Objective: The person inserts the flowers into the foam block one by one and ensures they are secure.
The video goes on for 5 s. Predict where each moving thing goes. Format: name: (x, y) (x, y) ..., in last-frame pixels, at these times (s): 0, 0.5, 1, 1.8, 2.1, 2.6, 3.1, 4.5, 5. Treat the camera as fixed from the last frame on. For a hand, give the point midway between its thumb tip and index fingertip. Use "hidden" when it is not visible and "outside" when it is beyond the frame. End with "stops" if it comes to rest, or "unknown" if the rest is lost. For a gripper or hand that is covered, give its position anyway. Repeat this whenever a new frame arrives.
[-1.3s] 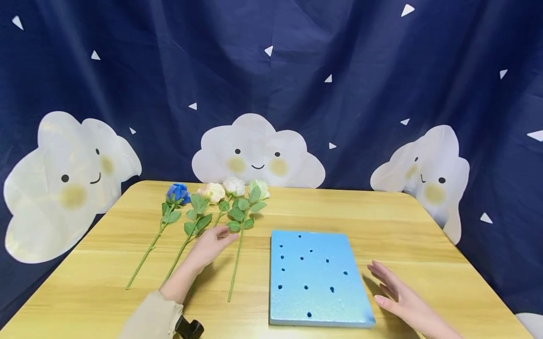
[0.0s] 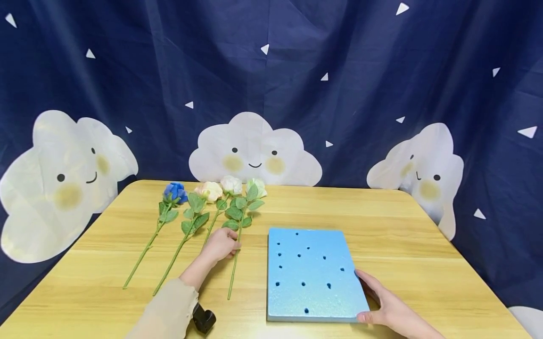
pale green rose: (240, 223) (239, 223) (239, 210) (241, 185) (245, 175) (262, 164) (280, 163) (299, 162) (296, 162)
left hand: (237, 242) (235, 243) (234, 240) (240, 225) (246, 218) (267, 207) (283, 205) (296, 199) (296, 202)

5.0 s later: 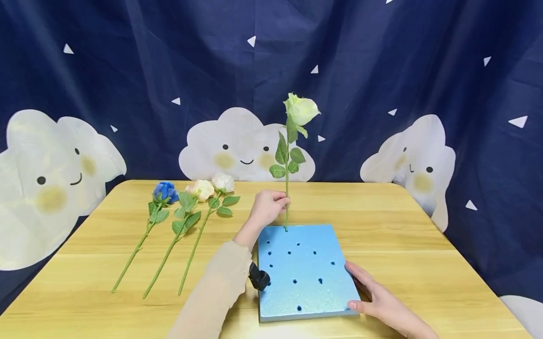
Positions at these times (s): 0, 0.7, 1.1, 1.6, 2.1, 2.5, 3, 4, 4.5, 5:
left hand: (289, 199) (291, 203) (290, 202) (290, 203) (289, 202) (277, 197) (233, 195) (197, 223) (199, 235) (198, 240)

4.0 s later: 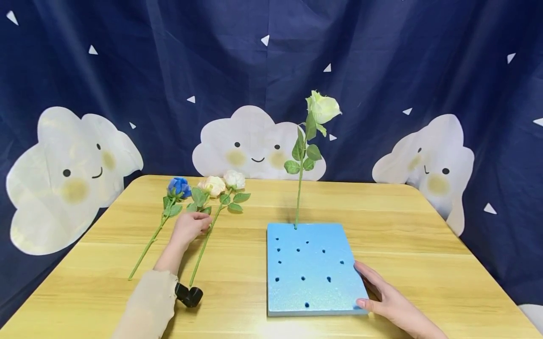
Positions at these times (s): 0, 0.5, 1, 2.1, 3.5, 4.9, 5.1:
white rose: (218, 213) (218, 213) (221, 214) (223, 202) (249, 161) (281, 165) (283, 165)
left hand: (208, 218) (210, 230) (209, 234) (217, 223) (251, 195) (280, 202) (281, 203)

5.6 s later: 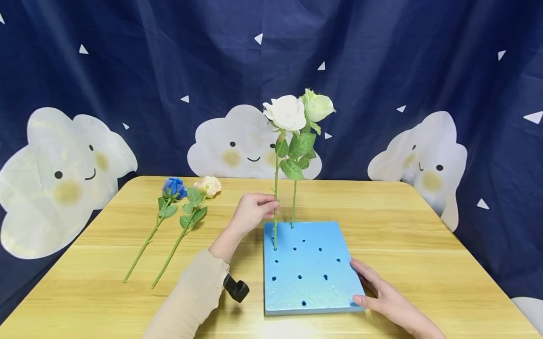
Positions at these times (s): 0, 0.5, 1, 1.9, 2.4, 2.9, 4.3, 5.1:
white rose: (277, 166) (277, 167) (277, 166) (279, 166) (280, 166) (285, 175) (281, 169) (282, 168)
left hand: (276, 203) (278, 204) (277, 212) (277, 219) (277, 220) (279, 225) (278, 221) (270, 216)

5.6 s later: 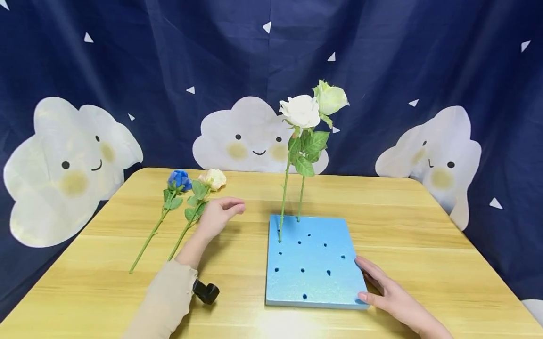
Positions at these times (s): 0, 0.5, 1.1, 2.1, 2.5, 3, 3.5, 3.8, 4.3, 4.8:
peach rose: (194, 215) (194, 215) (194, 215) (195, 215) (189, 205) (185, 195) (202, 181) (211, 176) (234, 168) (264, 159)
left hand: (243, 205) (188, 204) (180, 226) (183, 232) (181, 222) (182, 214) (197, 209) (208, 207) (233, 207) (262, 203)

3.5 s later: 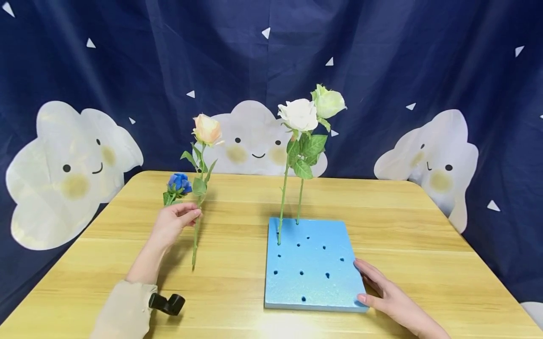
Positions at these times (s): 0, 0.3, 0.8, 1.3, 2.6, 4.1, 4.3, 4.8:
peach rose: (201, 184) (211, 178) (233, 170) (262, 161) (344, 173) (338, 181) (340, 182) (344, 183)
left hand: (197, 211) (207, 209) (232, 209) (261, 205) (337, 211) (331, 221) (332, 221) (335, 222)

